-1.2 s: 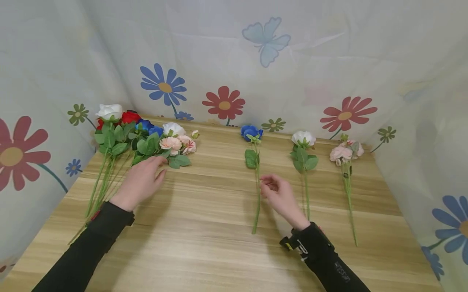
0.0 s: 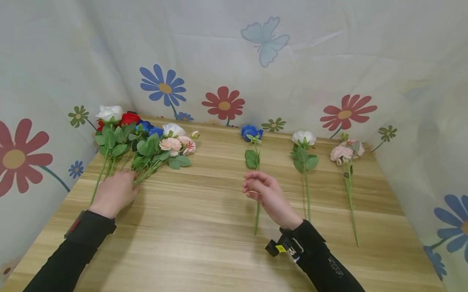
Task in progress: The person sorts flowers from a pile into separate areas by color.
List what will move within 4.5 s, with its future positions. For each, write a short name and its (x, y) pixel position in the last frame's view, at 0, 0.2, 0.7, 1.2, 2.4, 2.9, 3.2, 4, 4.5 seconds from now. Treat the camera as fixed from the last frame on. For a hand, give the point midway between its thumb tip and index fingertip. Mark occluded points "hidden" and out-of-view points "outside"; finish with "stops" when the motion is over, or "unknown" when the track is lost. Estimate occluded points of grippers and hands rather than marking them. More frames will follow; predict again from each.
pink flower sprig: (164, 158) (164, 158) (165, 158) (166, 158) (165, 147) (168, 138) (174, 133) (207, 129) (219, 127)
left hand: (146, 183) (146, 186) (143, 188) (143, 187) (145, 176) (154, 172) (168, 171) (208, 169) (223, 167)
right hand: (249, 178) (250, 179) (250, 180) (250, 180) (251, 181) (251, 181) (250, 182) (242, 190) (236, 192)

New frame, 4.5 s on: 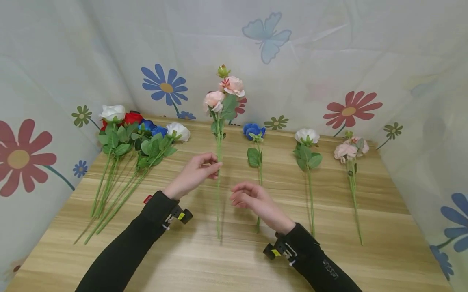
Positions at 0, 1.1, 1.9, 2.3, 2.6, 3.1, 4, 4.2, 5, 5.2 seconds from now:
pink flower sprig: (220, 126) (237, 129) (256, 134) (278, 140) (298, 144) (335, 146) (365, 164) (365, 164) (366, 174) (366, 174)
left hand: (225, 166) (244, 166) (220, 165) (202, 166) (194, 164) (185, 164) (184, 168) stops
right hand: (238, 191) (240, 193) (262, 193) (285, 196) (303, 198) (338, 199) (374, 214) (370, 212) (364, 205) (361, 202)

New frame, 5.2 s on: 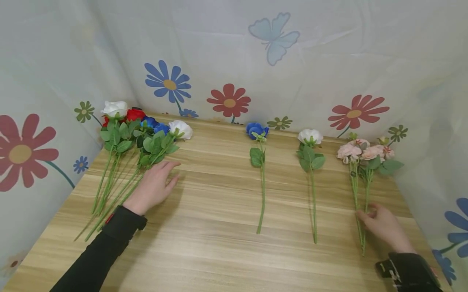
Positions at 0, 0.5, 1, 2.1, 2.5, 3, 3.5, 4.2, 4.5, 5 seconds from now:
left hand: (185, 169) (186, 169) (186, 169) (185, 163) (181, 161) (171, 160) (154, 163) (144, 168) (146, 174) (149, 179)
right hand: (364, 204) (362, 206) (361, 206) (326, 180) (294, 171) (262, 170) (245, 171) (233, 174) stops

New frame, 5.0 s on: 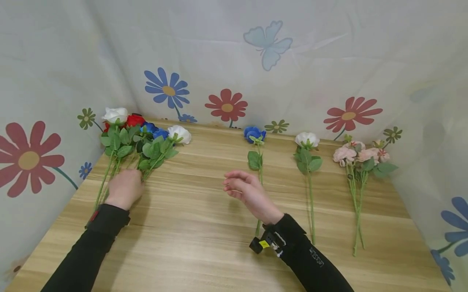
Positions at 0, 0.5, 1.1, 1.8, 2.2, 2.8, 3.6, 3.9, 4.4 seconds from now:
leafy white rose: (157, 160) (158, 160) (163, 159) (179, 150) (195, 145) (211, 138) (227, 141) (230, 145) (231, 148)
left hand: (149, 183) (152, 186) (152, 181) (174, 173) (191, 170) (215, 165) (235, 166) stops
right hand: (230, 178) (230, 178) (231, 179) (236, 180) (239, 182) (241, 186) (232, 193) (234, 194) (236, 194)

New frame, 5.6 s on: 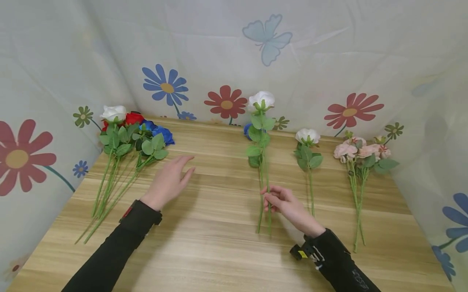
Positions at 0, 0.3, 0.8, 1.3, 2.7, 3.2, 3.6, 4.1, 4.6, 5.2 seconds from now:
leafy white rose: (265, 151) (282, 152) (308, 154) (312, 164) (303, 169) stops
left hand: (200, 162) (194, 164) (185, 164) (185, 165) unknown
right hand: (266, 193) (283, 194) (310, 194) (322, 202) (311, 200) (315, 203) (314, 201) (314, 185) (294, 175) (259, 169)

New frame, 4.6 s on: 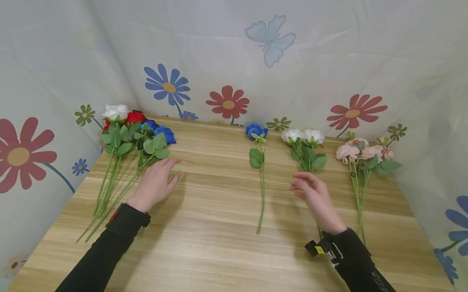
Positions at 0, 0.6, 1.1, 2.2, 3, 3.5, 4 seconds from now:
blue rose: (146, 162) (146, 162) (146, 162) (146, 162) (146, 164) (149, 162) (158, 159)
left hand: (186, 166) (178, 165) (154, 165) (136, 187) (129, 196) (136, 193) (153, 187)
right hand: (296, 175) (261, 169) (231, 170) (219, 175) (223, 176) (228, 177) (242, 178)

